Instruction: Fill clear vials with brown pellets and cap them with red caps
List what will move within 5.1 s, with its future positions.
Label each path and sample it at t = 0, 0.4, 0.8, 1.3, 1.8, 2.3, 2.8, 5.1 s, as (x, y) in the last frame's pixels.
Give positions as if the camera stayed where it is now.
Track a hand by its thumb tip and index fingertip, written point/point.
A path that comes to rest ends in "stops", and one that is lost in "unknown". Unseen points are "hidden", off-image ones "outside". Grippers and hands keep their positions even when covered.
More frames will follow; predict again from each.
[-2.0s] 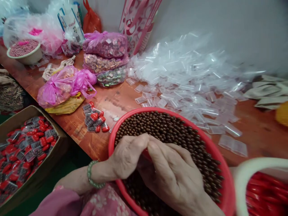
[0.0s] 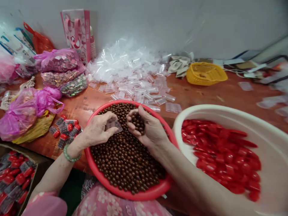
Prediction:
clear plastic vial: (114, 126) (125, 136) (127, 136) (126, 135) (125, 135) (124, 137) (122, 137) (116, 133)
handful of brown pellets: (138, 122) (137, 123) (134, 124) (134, 129) hidden hidden hidden hidden
left hand: (116, 129)/(118, 123) (125, 140)/(128, 140) (127, 141)/(126, 139) (128, 141)/(128, 138) (134, 142)/(134, 134) (135, 148)/(129, 135) (133, 148)/(128, 136) (129, 141)/(127, 132)
right hand: (138, 104)/(131, 116) (138, 103)/(131, 113) (136, 110)/(132, 115) (138, 119)/(132, 122) (133, 138)/(126, 132) (128, 140)/(126, 137) (124, 142)/(125, 138) (162, 144)/(153, 135)

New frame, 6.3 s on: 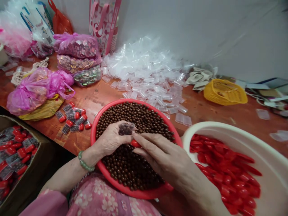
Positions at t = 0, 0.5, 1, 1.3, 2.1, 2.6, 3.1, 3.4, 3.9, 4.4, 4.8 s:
clear plastic vial: (126, 129) (129, 130) (127, 130) (128, 130) (128, 132) (127, 132) (128, 134) (127, 136) (127, 135) (80, 108) (86, 110)
red plastic cap: (136, 143) (144, 140) (151, 122) (137, 119) (131, 126) (130, 126) (131, 129) (131, 126) (128, 128) (84, 109) (92, 110)
left hand: (142, 140)/(135, 131) (125, 116)/(138, 128) (123, 116)/(138, 128) (138, 140)/(139, 130) (139, 138)/(134, 139) (141, 136)/(140, 136) (143, 138)/(142, 138) (127, 111)/(140, 132) (126, 117)/(132, 131) (87, 108)/(84, 108) (87, 108)/(84, 104)
right hand: (138, 148)/(133, 137) (145, 143)/(143, 137) (151, 125)/(155, 120) (138, 121)/(139, 116) (133, 127)/(131, 127) (121, 141)/(125, 120) (122, 141)/(125, 124) (122, 138)/(125, 121) (118, 141)/(122, 119) (160, 103)/(163, 104) (148, 101)/(150, 100)

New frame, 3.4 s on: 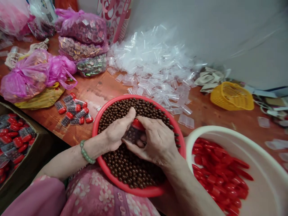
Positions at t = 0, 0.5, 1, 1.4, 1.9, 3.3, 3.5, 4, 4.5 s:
clear plastic vial: (133, 134) (133, 134) (81, 100) (88, 102) stops
red plastic cap: (138, 124) (135, 126) (86, 101) (95, 102) stops
clear plastic vial: hidden hidden hidden hidden (157, 98) (144, 132) (141, 134) (140, 136) (131, 124)
left hand: (136, 108)/(148, 131) (135, 114)/(139, 130) (90, 100)/(86, 100) (89, 100)/(86, 96) (118, 124)/(121, 117) (135, 153)/(133, 137) (137, 154)/(133, 134) (144, 143)/(143, 131) (137, 133)/(137, 127)
right hand: (127, 136)/(134, 119) (124, 139)/(132, 117) (167, 101)/(170, 103) (154, 98)/(156, 97) (152, 96)/(153, 96) (139, 135)/(140, 128) (134, 135)/(139, 134) (144, 132)/(137, 138) (136, 137)/(131, 136)

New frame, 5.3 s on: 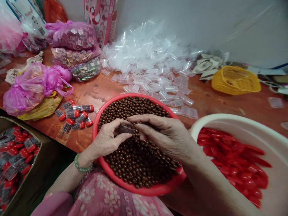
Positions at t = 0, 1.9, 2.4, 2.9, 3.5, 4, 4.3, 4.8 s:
clear plastic vial: (126, 129) (129, 131) (127, 127) (128, 130) (123, 136) (123, 134) (126, 135) (118, 140)
red plastic cap: hidden hidden hidden (244, 147) (134, 135) (136, 132) (147, 132) (136, 136)
left hand: (131, 135)/(133, 127) (137, 137)/(136, 131) (137, 138)/(135, 130) (135, 137)/(136, 133) (134, 143)/(140, 140) (133, 140)/(136, 137) (132, 141)/(135, 137) (123, 128)/(125, 136)

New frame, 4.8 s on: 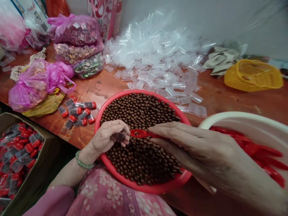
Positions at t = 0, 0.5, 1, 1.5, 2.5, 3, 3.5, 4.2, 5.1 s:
clear plastic vial: (121, 137) (119, 128) (122, 122) (128, 127) (131, 134) (132, 133) (131, 135) (130, 131) (133, 132)
red plastic cap: (139, 133) (135, 134) (134, 130) (147, 115) (133, 121) (130, 120) (133, 121) (131, 123) (134, 125)
left hand: (126, 125)/(128, 133) (134, 135)/(130, 128) (135, 129)/(129, 123) (134, 125)/(137, 124) (139, 135)/(143, 136) (141, 136)/(143, 138) (139, 128)/(140, 137) (144, 138)/(140, 140) (144, 136)/(142, 145)
right hand: (161, 140)/(148, 136) (144, 137)/(139, 131) (133, 134)/(136, 128) (147, 116)/(144, 109) (134, 121)/(130, 118) (130, 119)/(128, 118) (129, 116)/(131, 119) (131, 120)/(132, 119) (129, 139)/(132, 119)

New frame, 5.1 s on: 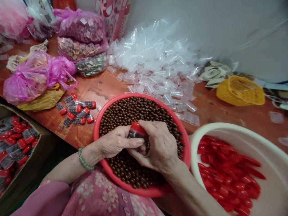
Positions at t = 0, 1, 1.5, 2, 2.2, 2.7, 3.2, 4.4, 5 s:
clear plastic vial: hidden hidden (125, 69) (117, 77) (137, 100) (142, 127) hidden (139, 114) (134, 132)
left hand: (149, 140)/(144, 149) (98, 93)/(96, 90) (128, 75)/(127, 71) (119, 82)/(117, 66) (131, 105)/(142, 76) (145, 136)/(167, 107) (135, 118)/(138, 109) (145, 119)/(144, 115) (146, 140)/(139, 132)

